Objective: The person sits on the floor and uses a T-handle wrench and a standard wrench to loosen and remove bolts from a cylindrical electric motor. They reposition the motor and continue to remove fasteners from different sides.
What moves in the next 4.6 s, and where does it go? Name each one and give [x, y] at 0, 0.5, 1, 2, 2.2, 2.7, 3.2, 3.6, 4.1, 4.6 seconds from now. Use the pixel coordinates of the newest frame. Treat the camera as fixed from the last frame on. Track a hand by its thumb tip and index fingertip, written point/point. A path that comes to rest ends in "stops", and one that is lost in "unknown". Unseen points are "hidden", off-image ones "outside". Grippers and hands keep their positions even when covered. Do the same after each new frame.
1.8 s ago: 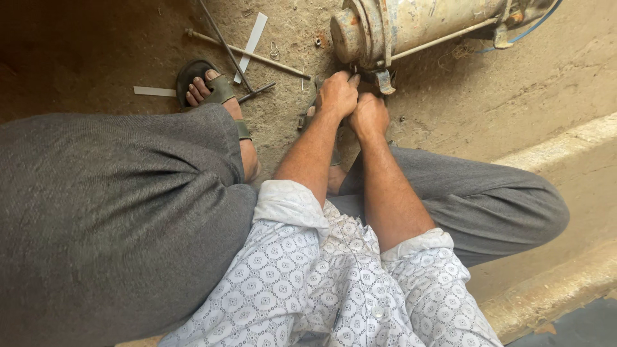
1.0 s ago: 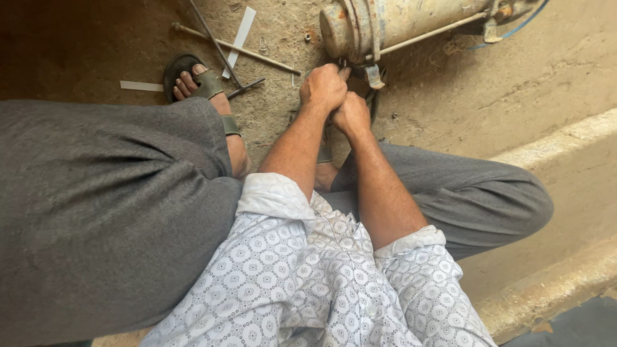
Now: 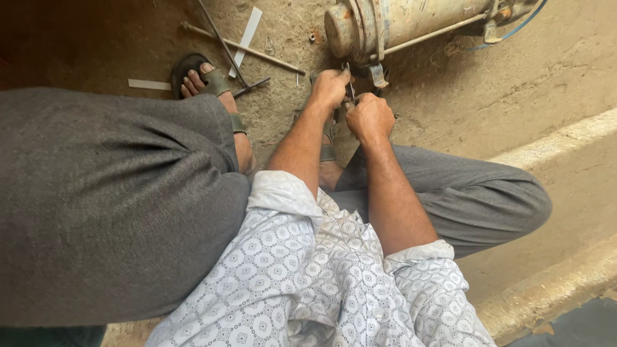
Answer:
silver wrench: [352, 92] [351, 85] [359, 76] [352, 88] [354, 89] [399, 71] [390, 90] [386, 88] [392, 83] [384, 94]
left hand: [353, 63]/[355, 77] [351, 63]/[347, 72] [348, 56]/[356, 73] [348, 61]/[350, 70] [349, 59]/[354, 72] [351, 55]/[347, 56] [354, 57]/[354, 60] [352, 55]/[352, 57] [353, 52]/[352, 51] [351, 56]/[350, 56]
right hand: [349, 107]/[358, 107] [345, 103]/[352, 102] [355, 77]/[366, 90] [349, 101]/[356, 103] [352, 95]/[361, 102] [400, 66]/[399, 93] [390, 89]/[394, 114] [387, 87]/[388, 109] [398, 82]/[396, 88] [383, 103]/[385, 117]

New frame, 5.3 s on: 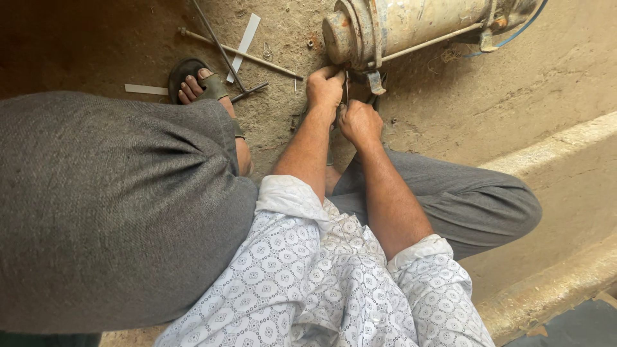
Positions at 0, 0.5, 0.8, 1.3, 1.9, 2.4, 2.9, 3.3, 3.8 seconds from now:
silver wrench: [347, 95] [345, 93] [348, 95] [352, 88] [355, 86] [352, 92] [358, 80] [352, 93] [351, 88]
right hand: [343, 106]/[350, 111] [340, 101]/[346, 107] [343, 107]/[352, 111] [350, 89]/[359, 100] [358, 91]/[364, 96] [350, 103]/[356, 106] [363, 86]/[365, 94] [356, 98]/[360, 98] [351, 102]/[355, 100]

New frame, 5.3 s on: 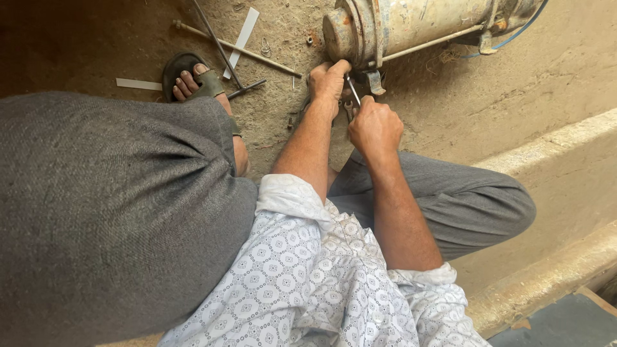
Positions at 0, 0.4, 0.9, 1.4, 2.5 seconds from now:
silver wrench: [356, 96] [347, 117] stops
right hand: [353, 109]/[363, 113] [344, 128]/[356, 130] stops

